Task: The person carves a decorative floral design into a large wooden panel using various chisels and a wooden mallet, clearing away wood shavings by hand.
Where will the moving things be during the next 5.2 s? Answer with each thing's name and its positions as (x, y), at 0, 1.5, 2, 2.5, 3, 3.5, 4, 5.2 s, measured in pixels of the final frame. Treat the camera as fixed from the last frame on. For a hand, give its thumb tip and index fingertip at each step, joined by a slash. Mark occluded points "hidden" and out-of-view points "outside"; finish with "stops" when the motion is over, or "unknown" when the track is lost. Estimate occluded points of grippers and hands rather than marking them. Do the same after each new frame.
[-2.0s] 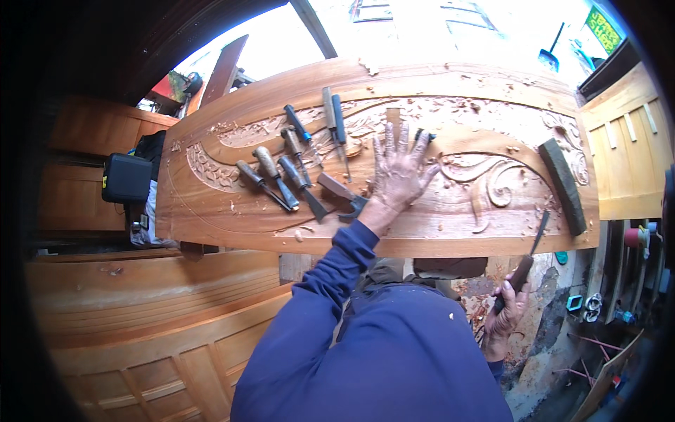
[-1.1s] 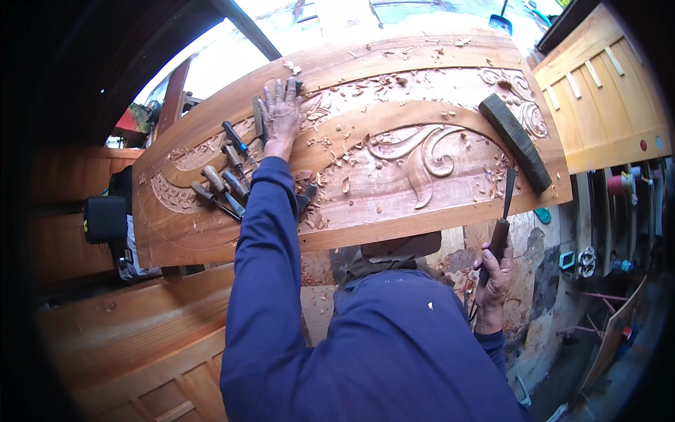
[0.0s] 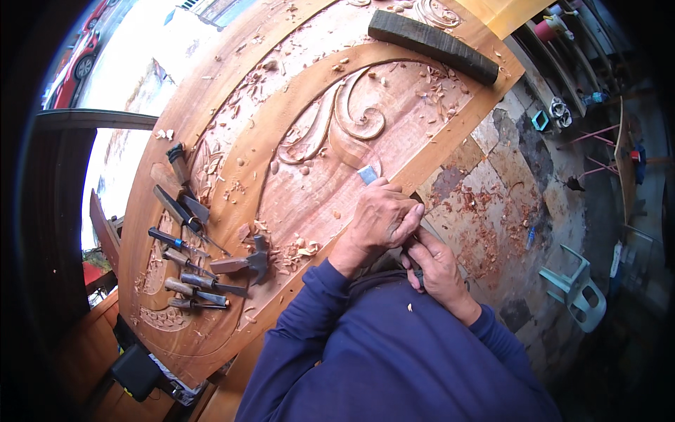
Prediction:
wide flat chisel with dark handle: (401, 216) (400, 207) (373, 200) (405, 215) (402, 212) (401, 213) (373, 208) (393, 198)
left hand: (422, 213)/(404, 222) (410, 202)/(406, 210) (379, 186)/(385, 196) (419, 204)/(410, 214) (413, 201)/(411, 212) (412, 202)/(408, 213) (377, 196)/(376, 208) (408, 190)/(393, 195)
right hand: (412, 243)/(399, 224) (412, 236)/(399, 216) (395, 217)/(383, 202) (420, 241)/(407, 222) (415, 240)/(404, 218) (412, 236)/(400, 216) (390, 234)/(381, 213) (416, 217)/(403, 204)

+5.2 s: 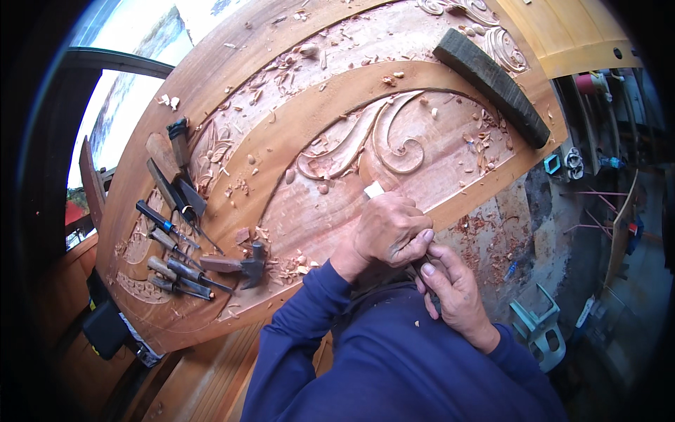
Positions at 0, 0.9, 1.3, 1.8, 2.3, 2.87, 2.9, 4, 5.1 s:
wide flat chisel with dark handle: (408, 239) (402, 231) (406, 244) (404, 231) (394, 244) (390, 231) (391, 234) (395, 228) (391, 224)
left hand: (425, 236)/(408, 235) (422, 230)/(408, 230) (429, 238)/(411, 239) (423, 228)/(407, 228) (416, 244)/(400, 245) (411, 221)/(393, 222) (411, 225)/(393, 226) (413, 212)/(396, 217) (408, 211)/(393, 217)
right hand: (426, 267)/(416, 247) (419, 254)/(408, 237) (423, 264)/(412, 244) (416, 255)/(406, 231) (407, 273)/(400, 251) (401, 255)/(394, 232) (402, 257)/(395, 233) (408, 245)/(399, 224) (404, 245)/(394, 223)

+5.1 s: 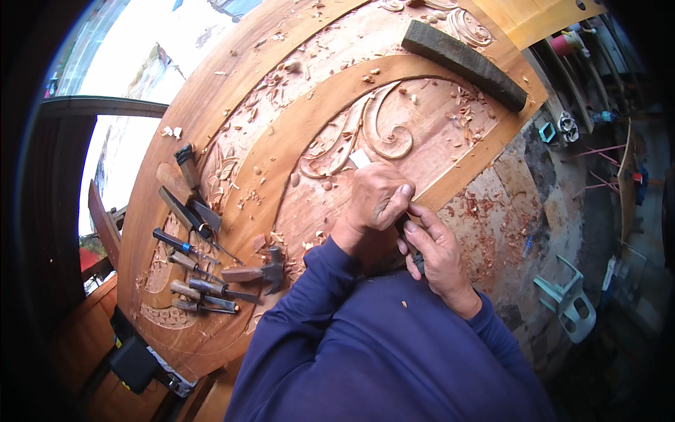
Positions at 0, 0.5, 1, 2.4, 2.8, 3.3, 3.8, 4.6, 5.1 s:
wide flat chisel with dark handle: (395, 208) (388, 201) (403, 203) (458, 183) (444, 238) (427, 242) (424, 240) (412, 225) (418, 219)
left hand: (408, 192)/(395, 200) (406, 192)/(392, 196) (417, 182)/(408, 188) (437, 230)/(458, 197) (348, 198)/(345, 169) (450, 235)/(434, 239) (442, 232)/(425, 238) (427, 211)/(417, 220) (432, 204)/(424, 214)
right hand: (410, 224)/(399, 207) (405, 218)/(392, 201) (423, 209)/(407, 193) (465, 213)/(457, 182) (455, 262)/(457, 231) (442, 257)/(429, 243) (439, 258)/(427, 241) (427, 244)/(415, 234) (435, 236)/(420, 221)

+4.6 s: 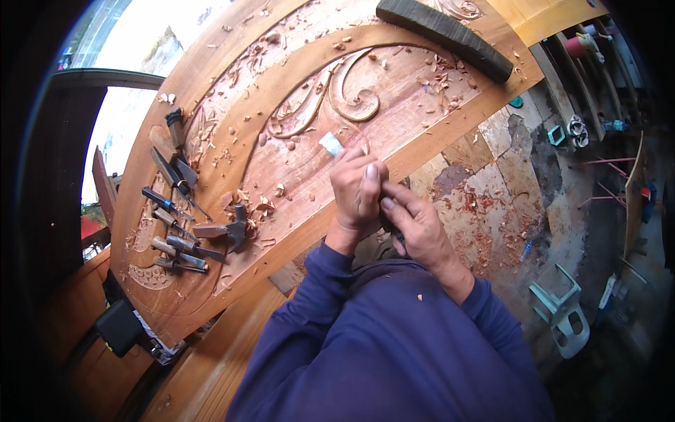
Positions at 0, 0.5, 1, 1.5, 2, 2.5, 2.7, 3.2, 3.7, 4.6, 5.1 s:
wide flat chisel with dark handle: (372, 192) (379, 186) (384, 185) (386, 189) (380, 185) (366, 173) (373, 180) (367, 171) (431, 179) (373, 180) (380, 194)
left hand: (385, 175)/(379, 188) (392, 169)/(388, 181) (397, 172)/(389, 184) (400, 178)/(392, 187) (392, 174)/(387, 184) (379, 157)/(375, 171) (383, 166)/(380, 178) (375, 155)/(372, 172) (367, 190)/(371, 160) (389, 163)/(383, 176) (395, 183)/(391, 194)
right hand: (389, 215)/(379, 205) (397, 206)/(385, 190) (401, 203)/(389, 189) (407, 209)/(393, 190) (402, 206)/(387, 188) (387, 192)/(374, 178) (392, 199)/(379, 184) (387, 191)/(375, 178) (441, 206)/(435, 178) (393, 198)/(380, 180) (399, 217)/(387, 200)

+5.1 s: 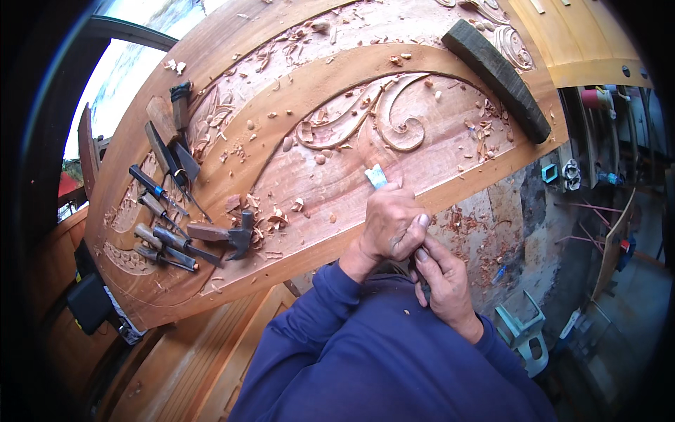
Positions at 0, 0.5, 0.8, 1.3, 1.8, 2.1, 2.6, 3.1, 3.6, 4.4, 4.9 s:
wide flat chisel with dark handle: (405, 227) (403, 223) (402, 211) (401, 182) (426, 235) (413, 216) (388, 212) (421, 222) (415, 206) (401, 187) (505, 127)
left hand: (425, 222)/(414, 228) (423, 216)/(409, 223) (422, 204)/(405, 211) (427, 176)/(409, 178) (449, 229)/(434, 232) (438, 207)/(422, 221) (407, 209)/(395, 210) (438, 212)/(425, 220) (433, 189)/(418, 203) (422, 168)/(400, 183) (403, 173)/(417, 134)
right hand: (420, 254)/(409, 233) (419, 249)/(408, 225) (416, 238)/(405, 215) (418, 208)/(404, 185) (443, 256)/(431, 235) (434, 244)/(421, 219) (407, 241)/(398, 217) (438, 245)/(423, 222) (437, 226)/(420, 204) (418, 206)/(402, 185) (491, 157)/(513, 130)

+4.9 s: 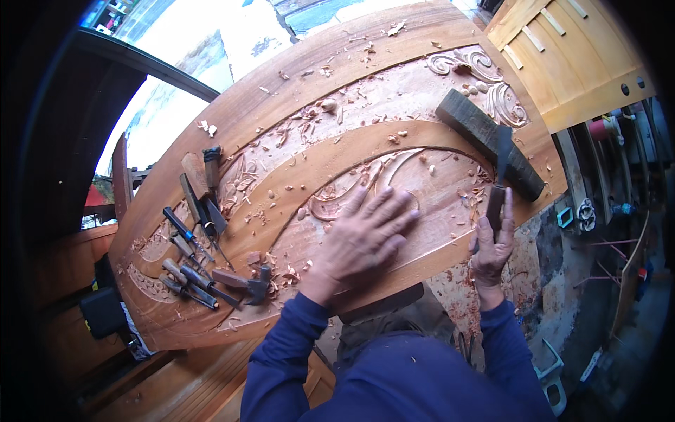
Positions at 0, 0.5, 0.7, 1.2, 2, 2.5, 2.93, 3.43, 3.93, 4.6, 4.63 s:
wide flat chisel with dark handle: (498, 190) (485, 182) (491, 182) (495, 181) (492, 176) (477, 177) (467, 181) (428, 284) (416, 280) stops
left hand: (402, 241)/(414, 205) (336, 273)/(316, 250) (336, 268)/(313, 246) (336, 260)/(309, 239) (339, 253)/(309, 233) (329, 255)/(299, 237) (324, 260)/(292, 244) (450, 274)/(441, 269) (435, 263)/(426, 266) stops
right hand: (484, 221)/(506, 191) (473, 215)/(496, 187) (478, 214)/(499, 185) (481, 206)/(500, 178) (481, 197)/(499, 169) (471, 206)/(484, 172) (464, 215)/(474, 177) (440, 289)/(429, 287) (431, 295)/(417, 281) (434, 289)/(420, 281) (434, 286)/(420, 279)

